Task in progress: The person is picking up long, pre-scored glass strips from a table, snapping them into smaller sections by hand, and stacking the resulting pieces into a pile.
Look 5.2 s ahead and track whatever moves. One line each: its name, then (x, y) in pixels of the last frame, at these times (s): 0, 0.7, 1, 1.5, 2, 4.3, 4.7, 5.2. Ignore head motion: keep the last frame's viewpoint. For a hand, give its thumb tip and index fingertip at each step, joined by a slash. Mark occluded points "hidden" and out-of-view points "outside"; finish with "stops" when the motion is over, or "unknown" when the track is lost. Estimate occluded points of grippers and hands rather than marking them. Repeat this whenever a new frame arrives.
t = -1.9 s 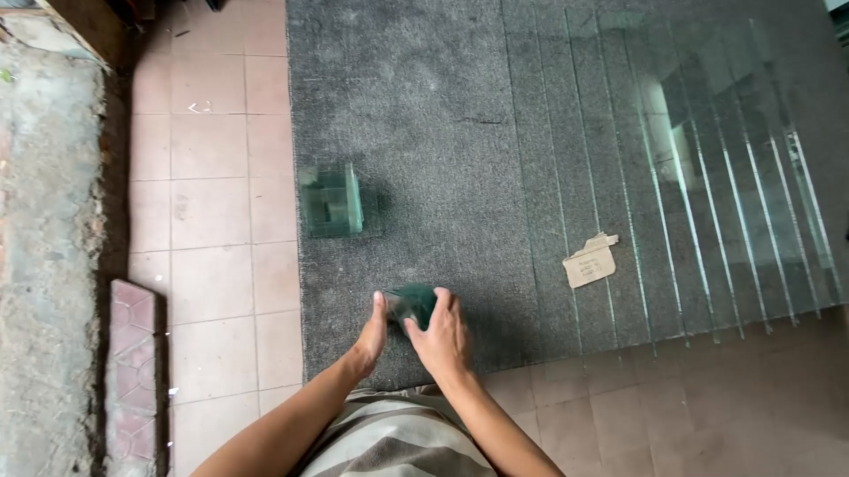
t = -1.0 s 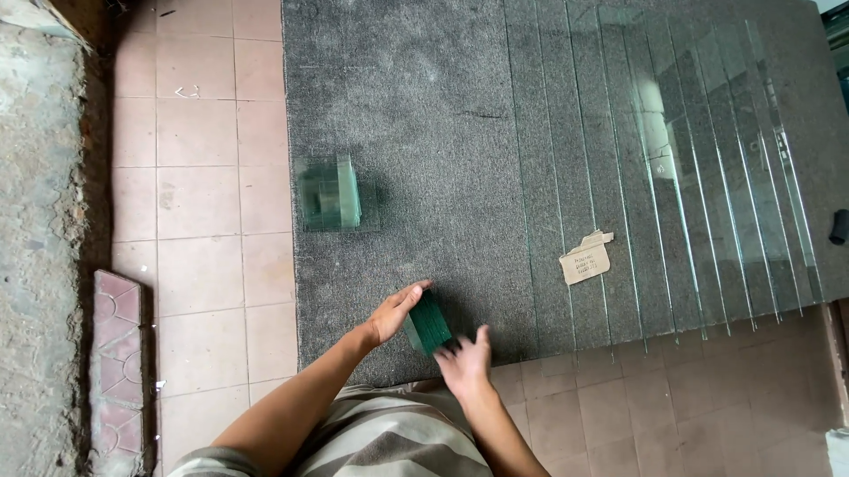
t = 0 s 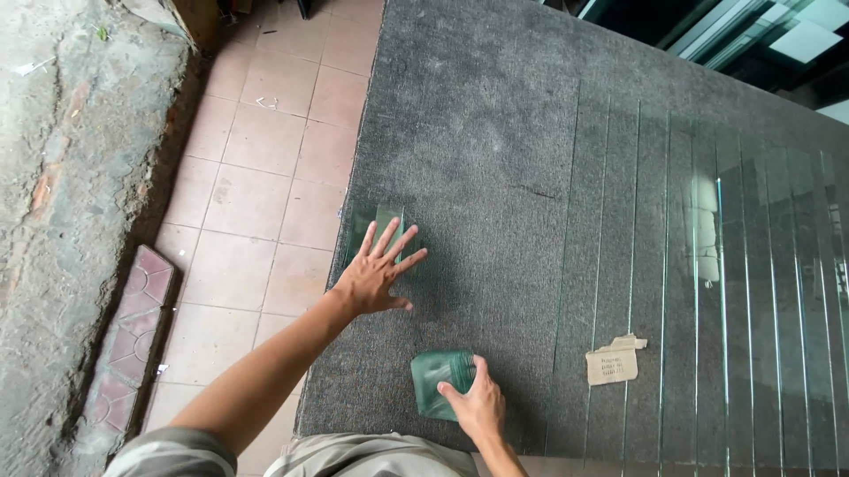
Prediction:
stack of small glass squares: (442, 383) (454, 380) (449, 330) (380, 232) (369, 229) hidden hidden hidden
left hand: (413, 311)/(429, 249) (379, 275)/(402, 207) (379, 281)/(407, 215) (327, 205)/(321, 191) (334, 194)/(349, 203) (496, 398)/(486, 386) (568, 413)/(572, 386) (612, 387)/(614, 339)
right hand: (440, 383)/(476, 359) (471, 374)/(475, 358) (467, 328)/(463, 311) (389, 221)/(401, 217) (392, 207)/(426, 203) outside outside outside

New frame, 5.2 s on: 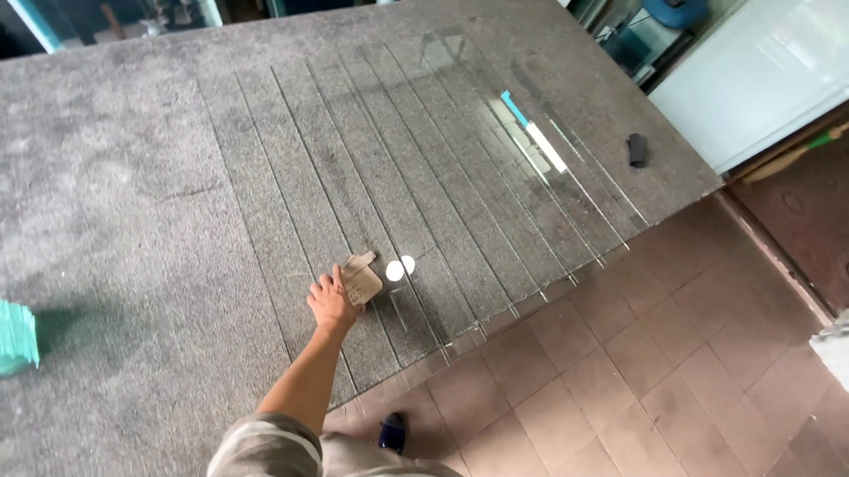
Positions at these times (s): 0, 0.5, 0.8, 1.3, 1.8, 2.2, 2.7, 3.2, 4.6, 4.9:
torn cardboard note: (359, 281) (159, 304) (79, 335) stops
long scored glass strip: (276, 236) (276, 236) (276, 236) (247, 234) (238, 239) (234, 237) (230, 256) (238, 271) (242, 260) (240, 259)
bundle of snapped glass squares: hidden hidden hidden hidden hidden hidden hidden (326, 441) (330, 426) (331, 422)
left hand: (362, 309)/(334, 268) (204, 328)/(143, 314) (282, 337)/(267, 294) (281, 376)/(284, 310) (286, 356)/(281, 301) (281, 361)/(282, 308) (282, 399)/(285, 346) (280, 406)/(291, 364) (266, 300)/(258, 246) (266, 302)/(259, 247)
right hand: (522, 450)/(516, 451) (461, 435)/(453, 436) (355, 421)/(348, 427) (335, 444)/(331, 445) (335, 441)/(331, 446) (342, 454)/(338, 453) (317, 430)/(314, 430) (322, 441)/(316, 439) (323, 417)/(331, 419) (324, 414)/(332, 422)

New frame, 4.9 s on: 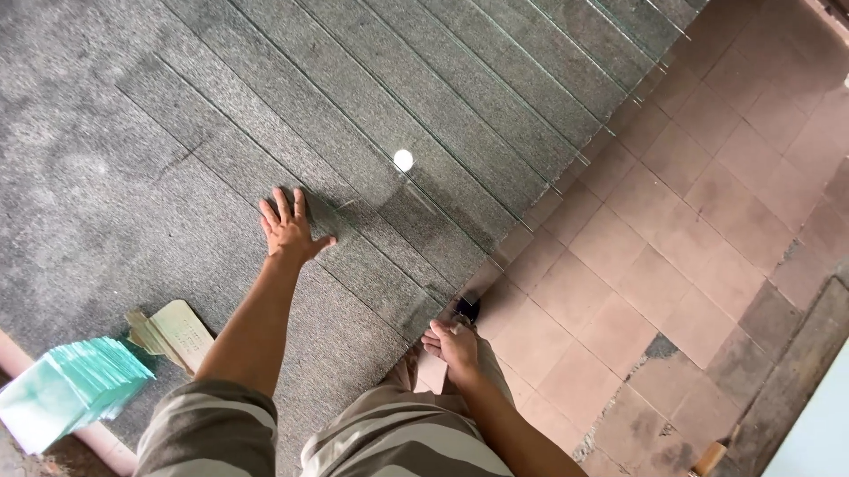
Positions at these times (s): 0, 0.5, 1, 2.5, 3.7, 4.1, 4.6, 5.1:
long scored glass strip: (281, 209) (299, 221) (304, 220) (281, 208) (337, 256) (338, 250) (338, 252) (351, 268)
bundle of snapped glass squares: (440, 325) (448, 339) (472, 343) (457, 339) (455, 339) (452, 338) (470, 351) (451, 339)
left hand: (333, 243)/(296, 190) (362, 270)/(322, 219) (378, 282)/(339, 229) (227, 161)/(176, 121) (293, 220)/(236, 165) (292, 222)/(236, 166) (309, 234)/(253, 177) (319, 245)/(271, 194)
right hand: (433, 321)/(439, 324) (449, 343)/(445, 336) (480, 350)/(478, 348) (461, 340)/(471, 340) (455, 341)/(459, 330) (455, 340)/(447, 330) (480, 352)/(471, 350) (439, 336)/(448, 346)

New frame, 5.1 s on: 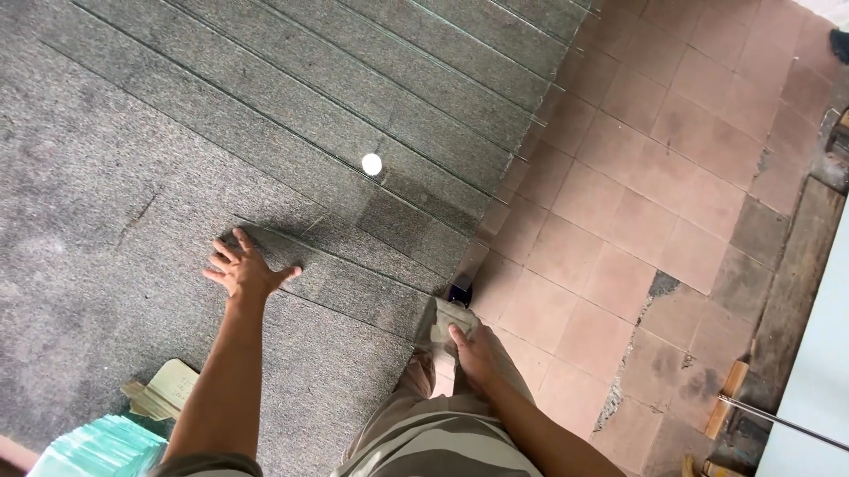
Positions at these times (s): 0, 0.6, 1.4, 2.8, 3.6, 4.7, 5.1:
long scored glass strip: (334, 282) (350, 291) (370, 301) (400, 306) hidden hidden hidden
bundle of snapped glass squares: (450, 326) (448, 330) (445, 329) (442, 325) (388, 307) (363, 308) (373, 295)
left hand: (297, 267)/(235, 229) (334, 282)/(267, 241) (365, 296)/(306, 257) (392, 334)/(385, 294) (392, 328)/(387, 326) (404, 325)/(324, 298) (410, 328)/(345, 293)
right hand: (437, 327)/(449, 334) (455, 329)/(471, 322) (447, 328)/(453, 325) (444, 327)/(461, 325) (403, 293)/(409, 274) (370, 324)/(371, 287) (380, 316)/(389, 301)

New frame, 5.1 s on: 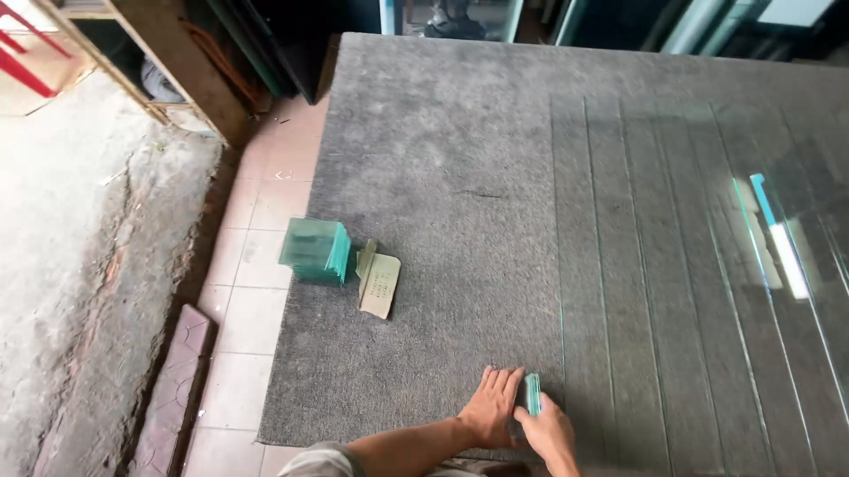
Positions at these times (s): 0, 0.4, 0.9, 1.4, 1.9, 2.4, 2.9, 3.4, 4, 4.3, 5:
bundle of snapped glass squares: (531, 395) (417, 337) (315, 241) (318, 248) (319, 248) (313, 243) (349, 266) (502, 428) (540, 471) outside outside
left hand: (527, 448)/(521, 369) (415, 373)/(411, 308) (306, 276)/(324, 209) (307, 283)/(325, 217) (308, 283)/(325, 220) (307, 279)/(317, 212) (363, 285)/(350, 233) (528, 426)/(524, 397) (563, 470)/(566, 428) outside/(563, 426) outside/(574, 469)
right hand: (517, 411)/(526, 411) (464, 398)/(462, 376) (477, 421)/(473, 407) (490, 440)/(487, 425) (494, 442)/(491, 427) (496, 432)/(490, 419) (496, 424)/(491, 406) outside/(530, 368) outside/(572, 413) outside/(570, 425) outside/(586, 460)

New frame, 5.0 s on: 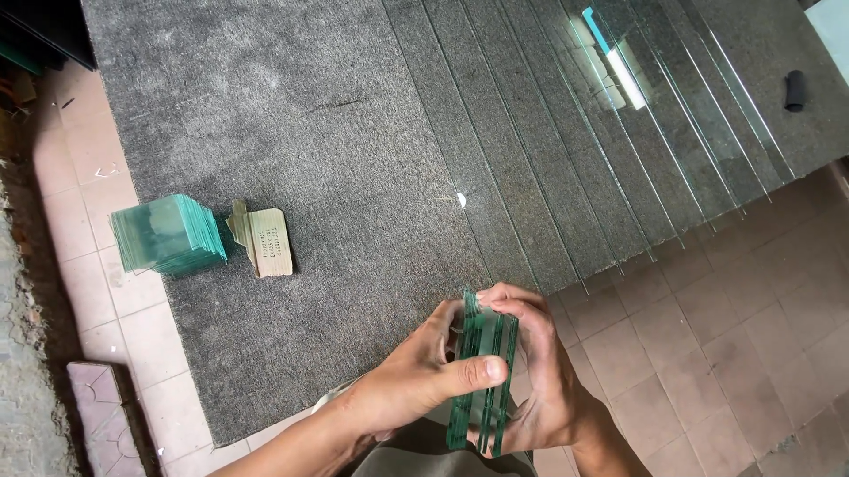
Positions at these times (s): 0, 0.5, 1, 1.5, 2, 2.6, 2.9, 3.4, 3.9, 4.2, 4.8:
bundle of snapped glass squares: (482, 375) (483, 378) (481, 375) (473, 367) (394, 365) (260, 425) (247, 389) (263, 319) (312, 325) (322, 319) (332, 300)
single small glass square: hidden hidden hidden hidden hidden (173, 238) (157, 239) (243, 296) (327, 317) (338, 309) (338, 297)
left hand: (498, 363)/(496, 319) (499, 367)/(497, 329) (500, 364)/(497, 319) (487, 354)/(488, 313) (407, 350)/(425, 313) (244, 422)/(273, 400) (227, 377)/(248, 357) (254, 301)/(283, 275) (302, 296)/(353, 286) (319, 299)/(356, 293) (314, 268)/(365, 271)
right hand: (478, 439)/(498, 308) (479, 447)/(503, 309) (474, 440)/(500, 307) (468, 430)/(487, 301) (403, 427)/(395, 293) (210, 276)/(173, 250) (191, 253)/(173, 252) (250, 293)/(240, 279) (357, 394)/(297, 273) (350, 375)/(304, 265) (350, 347)/(304, 258)

